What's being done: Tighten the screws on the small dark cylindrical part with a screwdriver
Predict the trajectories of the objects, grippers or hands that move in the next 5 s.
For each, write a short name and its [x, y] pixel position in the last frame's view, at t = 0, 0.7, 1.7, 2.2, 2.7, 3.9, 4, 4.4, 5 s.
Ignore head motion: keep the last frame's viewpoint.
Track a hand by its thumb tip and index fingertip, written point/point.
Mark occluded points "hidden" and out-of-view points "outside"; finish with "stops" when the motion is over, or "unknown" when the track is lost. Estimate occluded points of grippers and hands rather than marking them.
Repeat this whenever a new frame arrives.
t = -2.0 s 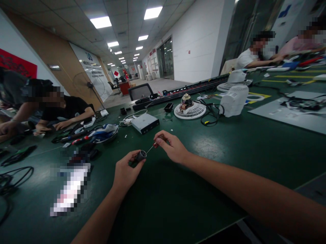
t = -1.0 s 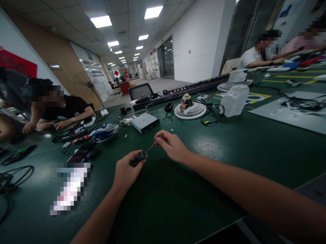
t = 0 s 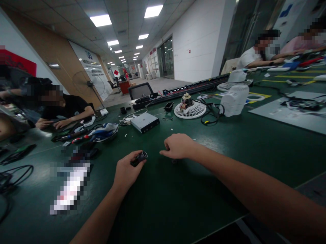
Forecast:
small dark cylindrical part: [140, 158] [142, 160] [144, 165] [146, 165] [141, 159] stops
red-handled screwdriver: [190, 142] [173, 143] [172, 142] [170, 141] hidden [155, 144] [154, 144] [166, 136] [182, 139]
small round metal cap: [174, 161] [151, 155] [152, 162] [154, 163] [147, 155] [146, 156] [145, 153] [152, 154] [164, 155]
left hand: [144, 160]/[143, 152] [146, 163]/[146, 153] [149, 167]/[151, 160] [150, 170]/[152, 159] [145, 162]/[144, 153] stops
right hand: [161, 154]/[171, 152] [152, 155]/[150, 154] [152, 162]/[151, 157] [154, 161]/[151, 159] [156, 144]/[151, 141] [155, 139]/[155, 141] [155, 139]/[155, 141] [162, 133]/[161, 137] [166, 158]/[165, 155]

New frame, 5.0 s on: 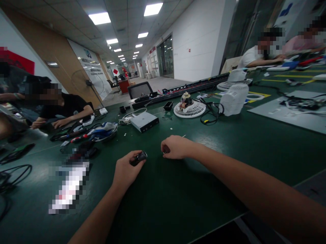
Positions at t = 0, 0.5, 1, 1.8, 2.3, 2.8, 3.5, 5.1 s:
small dark cylindrical part: [139, 158] [144, 162] [144, 164] [143, 162] [138, 154] [140, 155] [139, 158] [141, 157]
red-handled screwdriver: [182, 138] hidden hidden [172, 141] [158, 136] [155, 140] [155, 142] [107, 195]
small round metal cap: [164, 154] [152, 158] [152, 161] [150, 159] [141, 150] [144, 152] [146, 153] [153, 159]
left hand: [144, 160]/[143, 151] [149, 165]/[149, 156] [150, 167]/[151, 158] [148, 165]/[148, 156] [142, 157]/[138, 149] [143, 159]/[140, 150] [144, 160]/[142, 152] [145, 160]/[143, 152]
right hand: [165, 157]/[164, 154] [154, 157]/[151, 156] [153, 161]/[153, 157] [153, 157]/[150, 154] [161, 128]/[158, 132] [157, 133]/[156, 136] [154, 136]/[154, 139] outside

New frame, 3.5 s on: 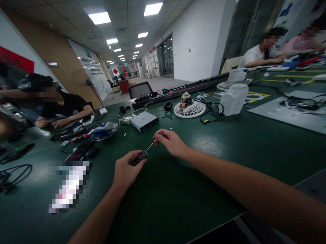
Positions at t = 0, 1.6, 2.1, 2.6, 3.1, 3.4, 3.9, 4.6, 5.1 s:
red-handled screwdriver: [154, 142] [107, 194] [106, 193] [152, 145] [170, 141] [172, 139] [169, 136] stops
small round metal cap: [146, 153] [153, 159] [153, 159] [152, 159] [152, 158] [150, 156] [148, 153] [149, 156] [151, 159]
left hand: [144, 160]/[142, 152] [145, 159]/[143, 152] [145, 158]/[143, 151] [143, 159]/[145, 150] [143, 161]/[142, 152] [144, 161]/[144, 152] [146, 159]/[146, 151] [147, 162]/[147, 153] [149, 166]/[149, 158]
right hand: [154, 136]/[154, 139] outside outside [137, 178]/[136, 172] [151, 162]/[153, 159] [152, 150]/[149, 149] [150, 152]/[146, 151] [149, 157]/[151, 152] [153, 158]/[151, 156]

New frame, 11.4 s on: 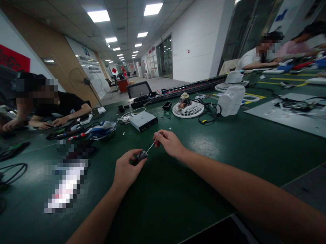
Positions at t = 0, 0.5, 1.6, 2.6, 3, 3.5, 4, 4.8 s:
red-handled screwdriver: [155, 142] [154, 143] [156, 142] [171, 140] [169, 138] [168, 138] [167, 139] [157, 137]
left hand: [144, 159]/[141, 151] [144, 159]/[141, 151] [144, 159]/[142, 151] [143, 159]/[140, 152] [145, 161]/[144, 153] [146, 162]/[146, 154] [146, 164]/[147, 155] [143, 157]/[138, 150]
right hand: [154, 133]/[154, 139] [153, 134]/[153, 140] [155, 136]/[154, 140] [149, 150]/[148, 149] [149, 154]/[147, 151] [149, 155]/[149, 153] [149, 158]/[149, 155] [159, 131]/[155, 133]

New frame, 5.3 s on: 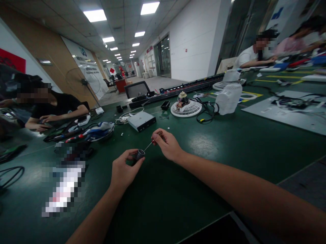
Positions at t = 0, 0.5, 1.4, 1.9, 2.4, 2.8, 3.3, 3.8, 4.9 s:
small dark cylindrical part: [138, 155] [138, 155] [139, 156] [138, 157] [137, 157] [136, 156] [136, 157] [138, 157] [141, 162]
red-handled screwdriver: [152, 142] [151, 141] [153, 141] [153, 141] [151, 143] [159, 133] [168, 139] stops
small round metal cap: [142, 152] [142, 152] [143, 153] [144, 154] [150, 155] [150, 155] [150, 153] [148, 149] [149, 156]
left hand: [142, 158]/[138, 150] [142, 158]/[139, 150] [143, 159]/[139, 151] [143, 160]/[140, 151] [142, 159]/[139, 150] [141, 158]/[138, 150] [141, 159]/[138, 151] [143, 160]/[141, 151] [146, 164]/[147, 157]
right hand: [152, 134]/[152, 139] [152, 134]/[152, 139] [152, 134]/[152, 138] [152, 133]/[152, 138] [150, 136]/[150, 141] [155, 135]/[153, 138] [149, 155]/[150, 153] [148, 150]/[147, 148] [148, 158]/[148, 153]

